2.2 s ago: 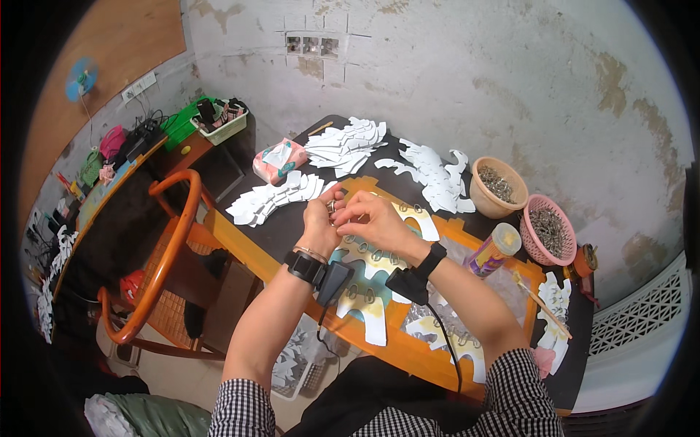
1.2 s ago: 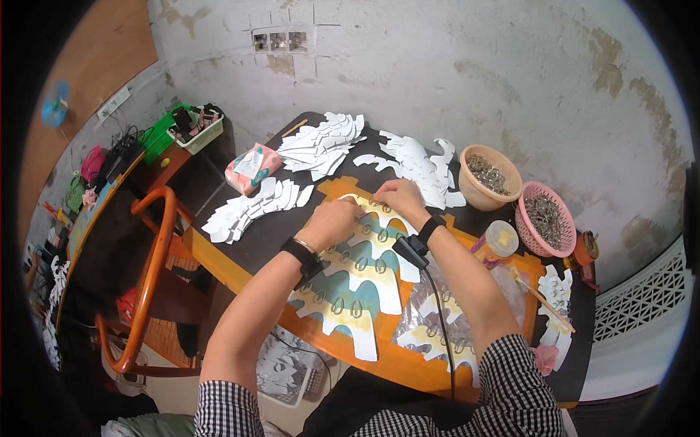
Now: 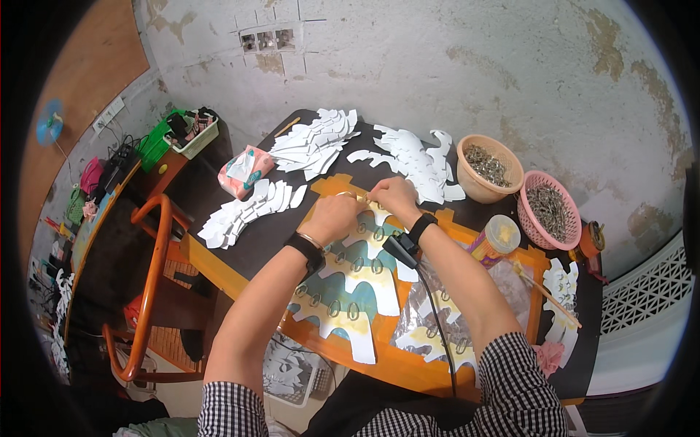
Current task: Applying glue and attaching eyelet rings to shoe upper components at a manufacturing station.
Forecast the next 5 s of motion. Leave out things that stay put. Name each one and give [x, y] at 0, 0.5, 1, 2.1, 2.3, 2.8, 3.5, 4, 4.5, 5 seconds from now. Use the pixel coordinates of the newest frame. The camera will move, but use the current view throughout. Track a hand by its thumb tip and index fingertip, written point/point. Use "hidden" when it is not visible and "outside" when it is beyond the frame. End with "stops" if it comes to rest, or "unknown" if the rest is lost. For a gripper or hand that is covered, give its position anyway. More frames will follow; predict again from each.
oval metal eyelet ring: hidden hidden [344, 180] [356, 184] [352, 187] [346, 194] [350, 194] [349, 193] [352, 196] [356, 198]
left hand: [354, 215]/[366, 209] [357, 213]/[365, 211] [336, 169]/[346, 174] [331, 208]/[342, 203] [327, 209]/[341, 203] [328, 208]/[343, 198] [335, 208]/[352, 200] [336, 207]/[352, 202] [345, 202]/[347, 195] [433, 271]/[442, 243]
right hand: [368, 196]/[372, 197] [370, 199]/[370, 197] [357, 181]/[355, 178] [360, 190]/[361, 185] [355, 188]/[355, 185] [353, 189]/[356, 187] [354, 193]/[357, 189] [356, 192]/[358, 188] [356, 176]/[357, 175] [444, 248]/[402, 235]

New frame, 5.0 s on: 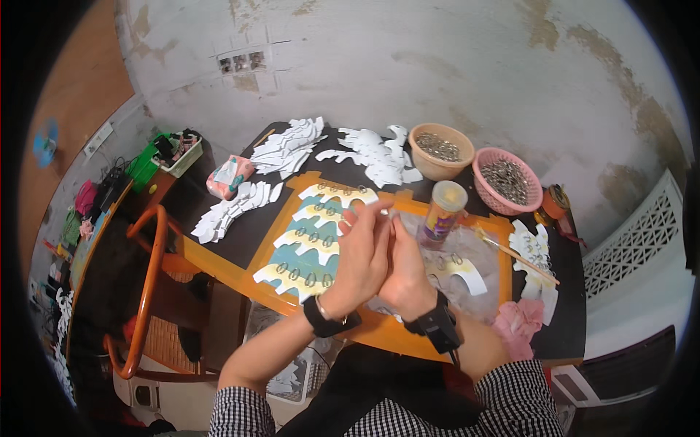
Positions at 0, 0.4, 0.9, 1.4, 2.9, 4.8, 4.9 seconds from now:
pink cloth: [517, 326] [517, 326] [517, 326] [517, 326] [515, 347] [516, 325] [516, 325]
handful of metal rings: hidden [452, 293] [500, 178] hidden hidden hidden hidden
left hand: [383, 228]/[387, 204] [472, 286]/[475, 257] [424, 339]/[436, 324] [424, 344]/[432, 331] [507, 364]/[513, 345] [517, 353]/[517, 350] [517, 353]/[515, 350]
right hand: [395, 213]/[358, 207] [464, 270]/[447, 262] [511, 159]/[500, 157] [495, 114]/[471, 132] [529, 345]/[528, 337] [518, 348]/[531, 311] [517, 348]/[531, 311]

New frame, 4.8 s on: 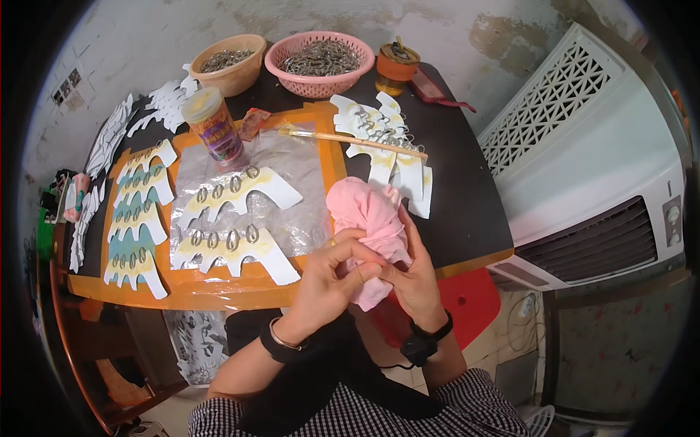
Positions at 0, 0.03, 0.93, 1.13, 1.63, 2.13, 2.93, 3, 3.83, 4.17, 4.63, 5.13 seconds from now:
pink cloth: [369, 232] [369, 232] [368, 250] [367, 255] [360, 254] [358, 254] [370, 235] [374, 237] [379, 231] [380, 238] stops
left hand: [379, 274]/[378, 269] [378, 273]/[376, 270] [359, 290]/[370, 273] [353, 291]/[361, 248] [363, 305]/[357, 267] [349, 284]/[345, 266] [378, 280]/[371, 253] [375, 276]/[373, 255] [363, 243]/[354, 217] [366, 263]/[367, 242] [353, 273]/[372, 218] [360, 286]/[378, 223]
right hand: [372, 268]/[391, 205] [370, 268]/[392, 205] [366, 286]/[402, 227] [365, 288]/[401, 225] [356, 307]/[386, 228] [358, 309]/[386, 231] [462, 293]/[377, 257] [464, 297]/[378, 263] [425, 287]/[428, 248] [376, 264]/[395, 250] [400, 277]/[392, 277] [369, 290]/[371, 276]

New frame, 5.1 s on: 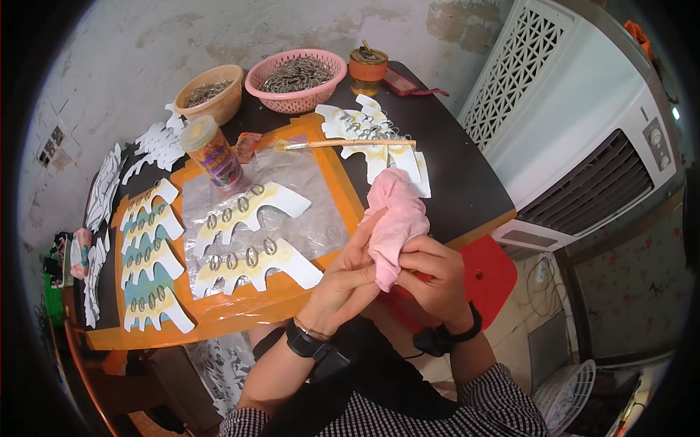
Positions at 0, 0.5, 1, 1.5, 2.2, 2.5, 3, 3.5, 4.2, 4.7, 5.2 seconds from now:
pink cloth: [395, 221] [393, 221] [406, 216] [392, 223] [393, 221] [400, 218] [410, 219] [390, 221] [386, 207] [376, 210] [371, 218]
left hand: [385, 268]/[387, 209] [385, 272]/[392, 229] [376, 272]/[400, 247] [372, 275]/[398, 248] [377, 277]/[406, 259] [374, 286]/[416, 264] [318, 248]/[394, 254] [354, 257]/[399, 247] [260, 329]/[266, 307] [214, 302]/[206, 282] [208, 290]/[195, 267]
right hand: [393, 274]/[393, 258] [402, 266]/[402, 262] [445, 233]/[448, 217] [396, 270]/[393, 258] [393, 267]/[403, 257] [431, 244]/[433, 227] [464, 207]/[452, 212] [413, 256]/[407, 245] [410, 201]/[400, 187] [426, 193]/[416, 173] [360, 231]/[361, 221]

